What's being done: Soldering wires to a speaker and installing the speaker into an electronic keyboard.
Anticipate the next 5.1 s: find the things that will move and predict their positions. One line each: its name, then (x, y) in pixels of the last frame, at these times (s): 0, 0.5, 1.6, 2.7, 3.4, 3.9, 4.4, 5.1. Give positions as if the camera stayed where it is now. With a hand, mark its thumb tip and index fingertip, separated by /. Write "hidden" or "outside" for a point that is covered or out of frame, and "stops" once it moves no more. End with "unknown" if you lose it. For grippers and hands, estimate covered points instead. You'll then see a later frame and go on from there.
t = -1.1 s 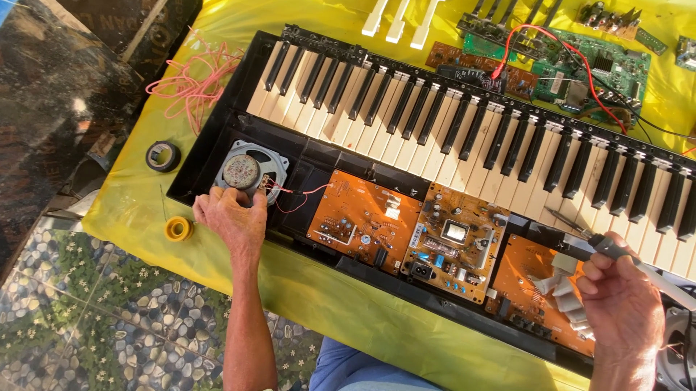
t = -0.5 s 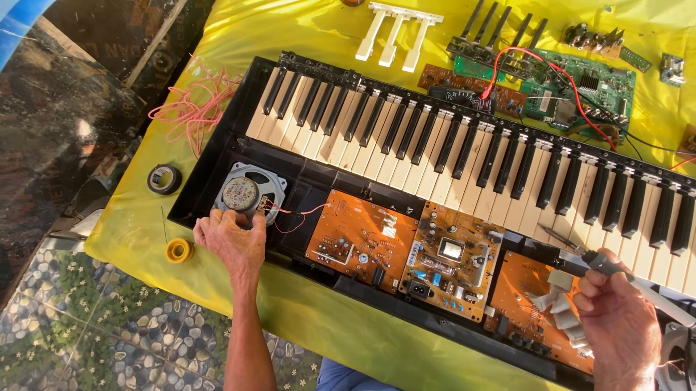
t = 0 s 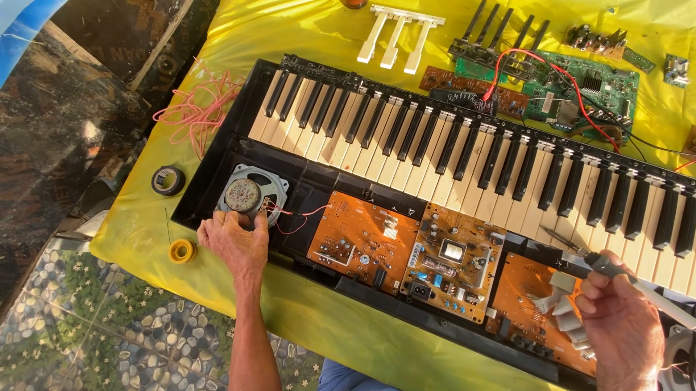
soldering iron: (622, 276) (626, 277) (631, 245) (612, 279) (598, 272) (593, 273) stops
left hand: (258, 215)/(248, 225) (256, 214)/(246, 221) (263, 232)/(254, 223) (373, 207)/(379, 209) (404, 212)/(403, 208) (410, 222)/(406, 214) (411, 209)/(409, 199) (415, 195)/(415, 196)
right hand: (619, 278)/(605, 258) (621, 275)/(606, 258) (636, 235)/(601, 226) (606, 273)/(579, 257) (595, 264)/(581, 261) stops

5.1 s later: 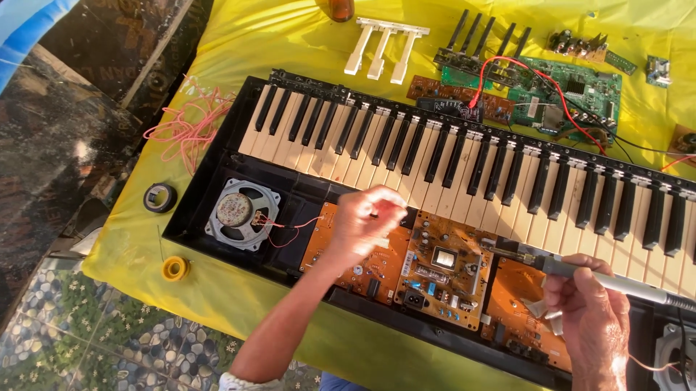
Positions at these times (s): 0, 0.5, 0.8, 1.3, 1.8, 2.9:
left hand: (403, 207)/(403, 208) (341, 209)/(342, 202) (241, 181)/(239, 174) (213, 178)/(227, 178) (213, 182)/(231, 183) (227, 181)/(232, 183)

